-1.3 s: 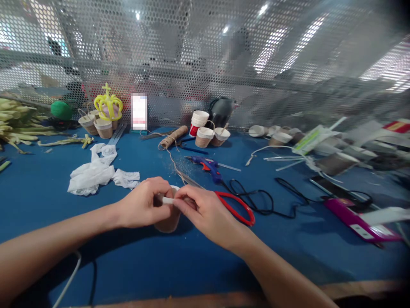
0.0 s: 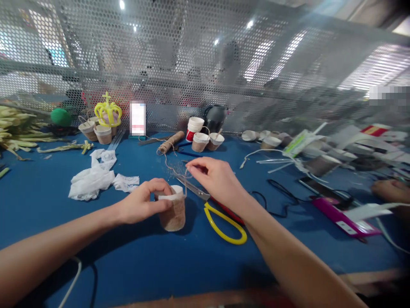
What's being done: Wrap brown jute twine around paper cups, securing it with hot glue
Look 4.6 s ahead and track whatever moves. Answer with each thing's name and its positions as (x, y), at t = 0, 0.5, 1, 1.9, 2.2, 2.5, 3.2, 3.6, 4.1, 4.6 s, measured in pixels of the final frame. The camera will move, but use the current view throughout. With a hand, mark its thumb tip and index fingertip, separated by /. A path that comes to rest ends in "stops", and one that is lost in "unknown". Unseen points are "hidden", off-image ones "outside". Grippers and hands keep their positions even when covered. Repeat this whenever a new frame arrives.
twine-wrapped paper cup: (172, 210) (178, 215) (179, 211) (174, 193) stops
blue hot glue gun: (206, 169) (206, 169) (203, 170) (214, 187) (211, 191) stops
loose strand of jute twine: (177, 169) (145, 171) (150, 167) stops
left hand: (172, 202)/(168, 206) (177, 208)/(172, 213) (175, 205)/(169, 208) (168, 190)/(165, 197) stops
right hand: (190, 167)/(186, 169) (155, 162)/(146, 163) (203, 172)/(204, 169) (204, 196)/(212, 207) (206, 196)/(202, 202) (211, 203)/(200, 204) stops

